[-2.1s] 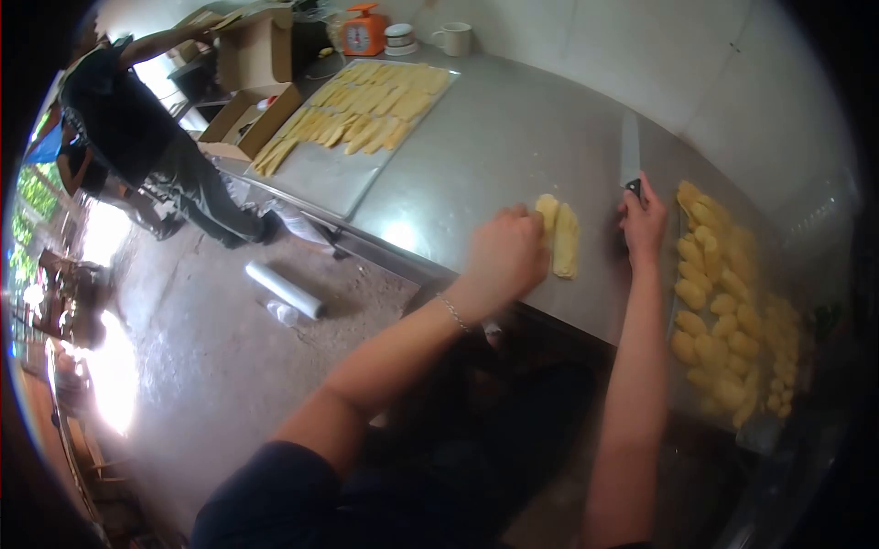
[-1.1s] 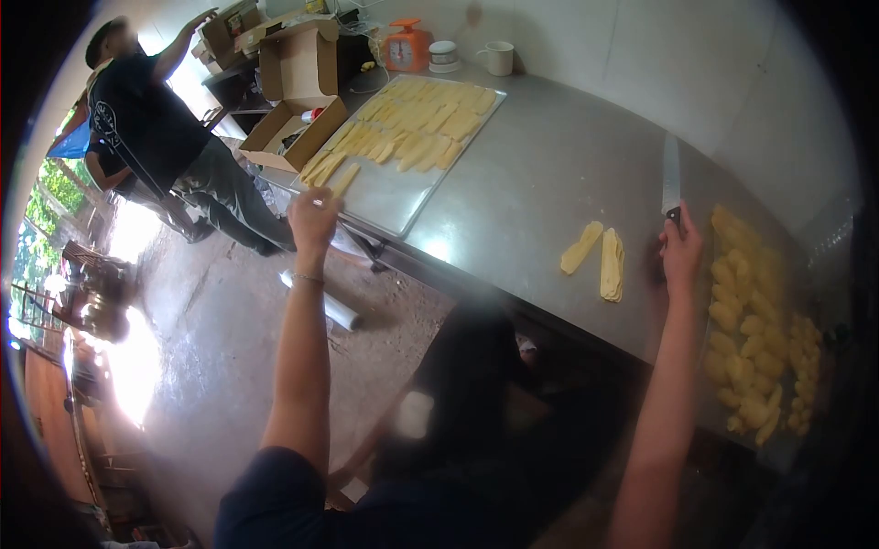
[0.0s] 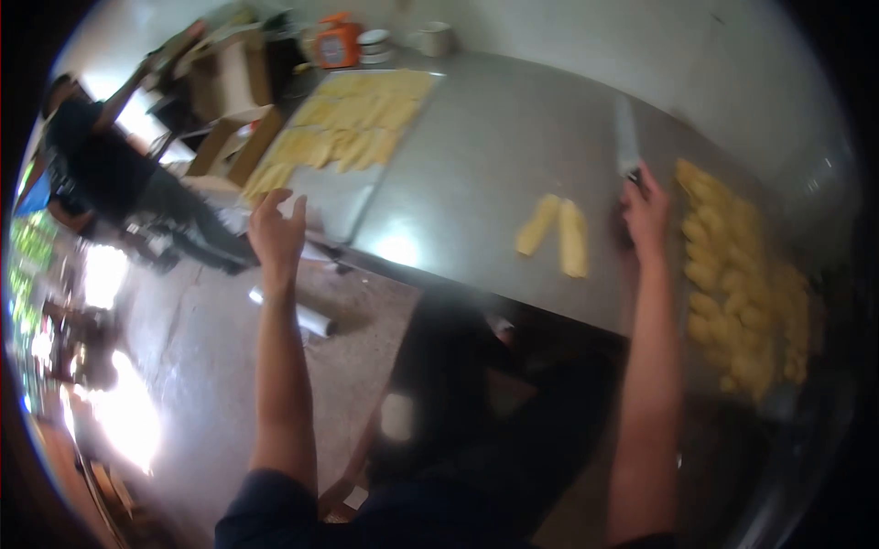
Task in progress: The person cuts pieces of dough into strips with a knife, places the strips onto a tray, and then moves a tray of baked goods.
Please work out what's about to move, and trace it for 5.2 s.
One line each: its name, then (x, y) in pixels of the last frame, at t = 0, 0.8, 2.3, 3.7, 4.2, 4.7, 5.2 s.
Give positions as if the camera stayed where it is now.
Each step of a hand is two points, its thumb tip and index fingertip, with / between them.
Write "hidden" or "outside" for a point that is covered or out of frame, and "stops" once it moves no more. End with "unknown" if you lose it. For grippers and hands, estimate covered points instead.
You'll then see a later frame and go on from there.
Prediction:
long yellow bread slice: (537, 224) (535, 218) (291, 180) stops
long yellow bread slice: (573, 237) (573, 237) (573, 237) (574, 232) (342, 192) (303, 198) (304, 187)
left hand: (305, 201)/(293, 194) (518, 233)/(514, 216) (282, 201)/(276, 201) (562, 244)/(554, 226) (343, 193)/(342, 180) (294, 217)/(295, 216) (297, 206)/(292, 210)

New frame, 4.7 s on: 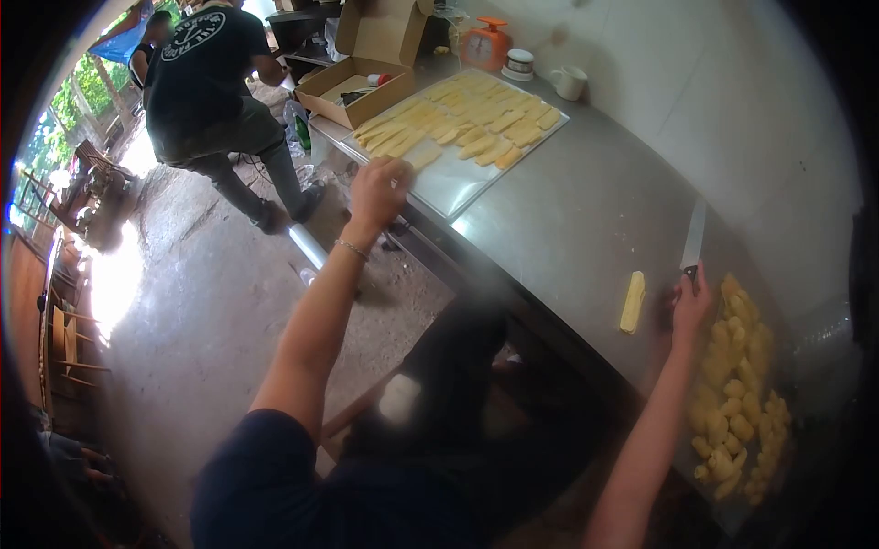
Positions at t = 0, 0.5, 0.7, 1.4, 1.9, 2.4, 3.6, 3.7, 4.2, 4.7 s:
long yellow bread slice: (633, 302) (633, 302) (633, 302) (633, 302) (633, 302) (638, 297) (428, 158) stops
left hand: (407, 174)/(408, 175) (410, 167)/(401, 168) (410, 165)/(398, 169) (413, 164)/(399, 169) (434, 170)/(420, 168) (641, 328)/(626, 304) (417, 174)/(412, 171) (416, 174)/(413, 172) (417, 167)/(414, 167) (419, 168)/(411, 163)

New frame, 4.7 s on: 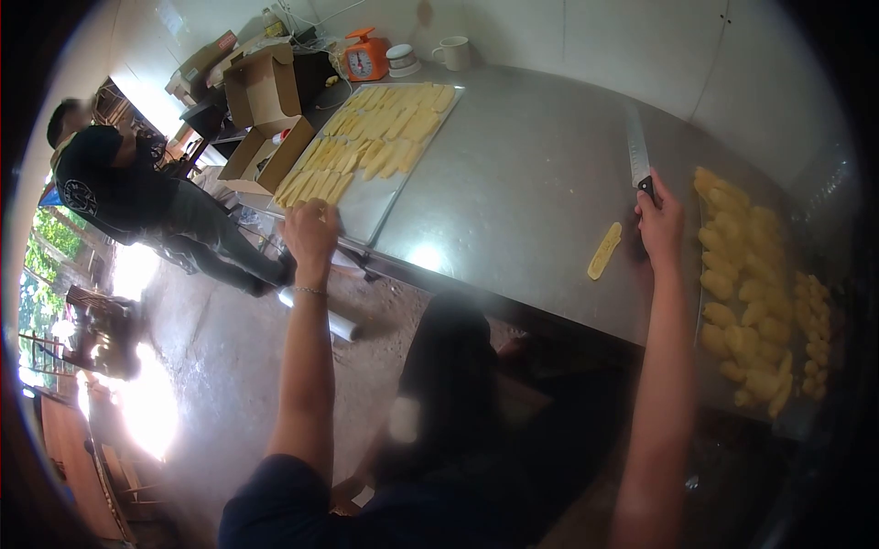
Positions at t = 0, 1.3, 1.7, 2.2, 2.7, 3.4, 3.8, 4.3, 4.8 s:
long yellow bread slice: (604, 251) (523, 248) (358, 206) (344, 214) (345, 207) (342, 202) hidden hidden hidden
left hand: (331, 208)/(323, 206) (501, 253)/(501, 244) (349, 215)/(348, 210) (334, 239)/(328, 228) (333, 230)/(333, 226) (327, 224)/(323, 218) (409, 248)/(407, 234) (696, 364)/(717, 347) (720, 318)/(739, 317)

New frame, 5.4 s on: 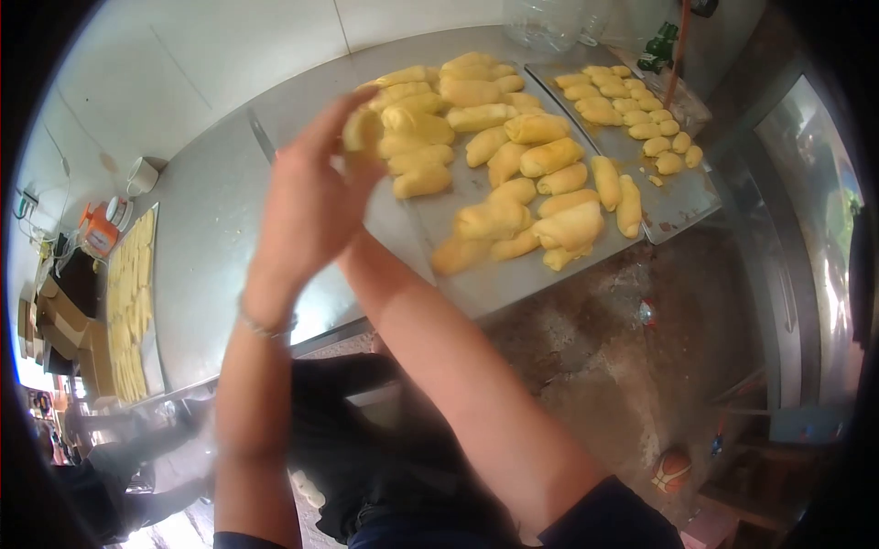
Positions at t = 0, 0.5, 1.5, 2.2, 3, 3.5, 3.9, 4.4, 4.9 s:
black-handled knife: (265, 143) (281, 154) (288, 162) (289, 145) (254, 235) stops
golden bread roll: (363, 137) (270, 249) hidden (244, 281) (249, 282) (248, 282) (250, 281) (249, 281) (256, 290)
left hand: (372, 170)/(376, 102) (268, 259)/(255, 210) (366, 140)/(364, 121) (251, 300)/(218, 273) (253, 305)/(221, 267) (251, 304)/(221, 269) (252, 303)/(222, 269) (252, 305)/(223, 270) (257, 316)/(229, 275)
right hand: (286, 167)/(276, 161) (280, 178)/(284, 151) (285, 186)/(285, 160) (290, 177)/(291, 150) (234, 247)/(250, 230) unknown

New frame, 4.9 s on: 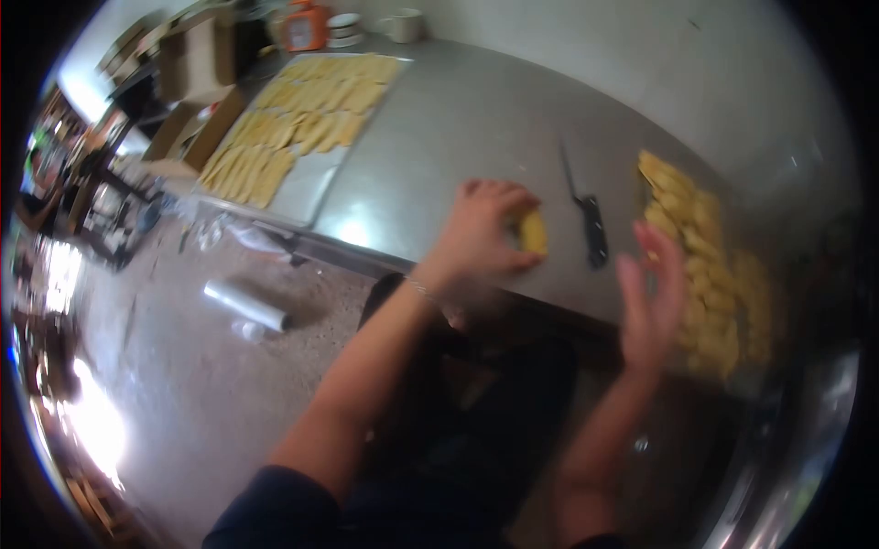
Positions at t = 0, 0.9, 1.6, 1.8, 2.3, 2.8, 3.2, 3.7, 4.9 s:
black-handled knife: (581, 202) (569, 247) (548, 273) (547, 274) (546, 237) (551, 286) (549, 286) (546, 310) (557, 301)
golden bread roll: (532, 232) (542, 246) (548, 247) (546, 247) (542, 246) (542, 255) (536, 257) (537, 256) (540, 250)
left hand: (533, 256)/(534, 204) (531, 267)/(547, 223) (537, 274)/(547, 229) (535, 275)/(543, 229) (534, 272)/(542, 230) (537, 282)/(541, 234) (532, 273)/(537, 241) (530, 278)/(536, 241) (531, 273)/(535, 229)
right hand: (626, 270)/(652, 231) (564, 321)/(593, 273) (548, 367)/(574, 318) (549, 369)/(573, 319) (555, 317)/(574, 269) (560, 330)/(570, 293) (552, 315)/(562, 284) (557, 378)/(573, 339) (556, 377)/(571, 331)

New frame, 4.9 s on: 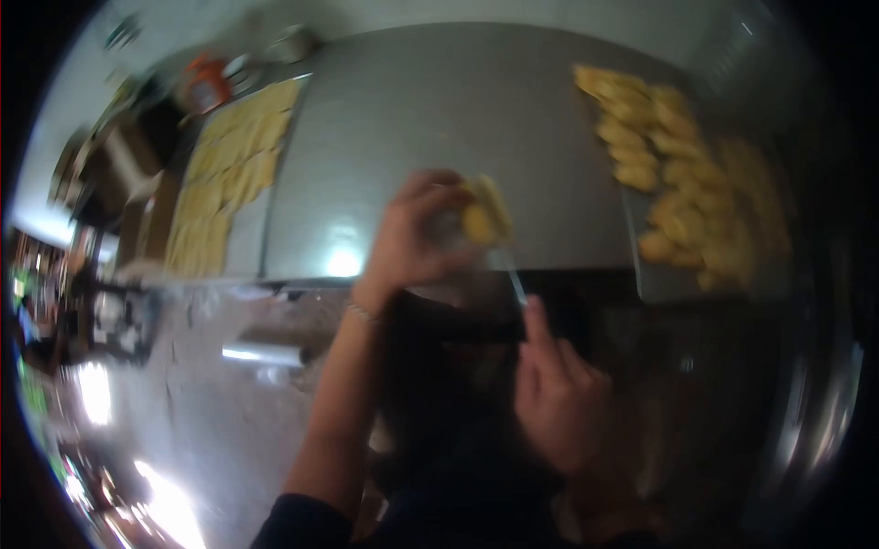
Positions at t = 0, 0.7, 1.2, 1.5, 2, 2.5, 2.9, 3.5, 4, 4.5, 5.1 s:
black-handled knife: (511, 269) (513, 243) (507, 232) (496, 199) (494, 203) (510, 251) (499, 234) (502, 244) (498, 232) (503, 245) (484, 224)
right hand: (534, 354)/(532, 300) (532, 354)/(541, 291) (530, 340)/(535, 280) (516, 298)/(522, 240) (508, 302)/(516, 242) (536, 346)/(537, 289) (523, 327)/(525, 274) (523, 334)/(527, 284) (519, 318)/(523, 269) (524, 342)/(531, 287) (501, 325)/(507, 262)

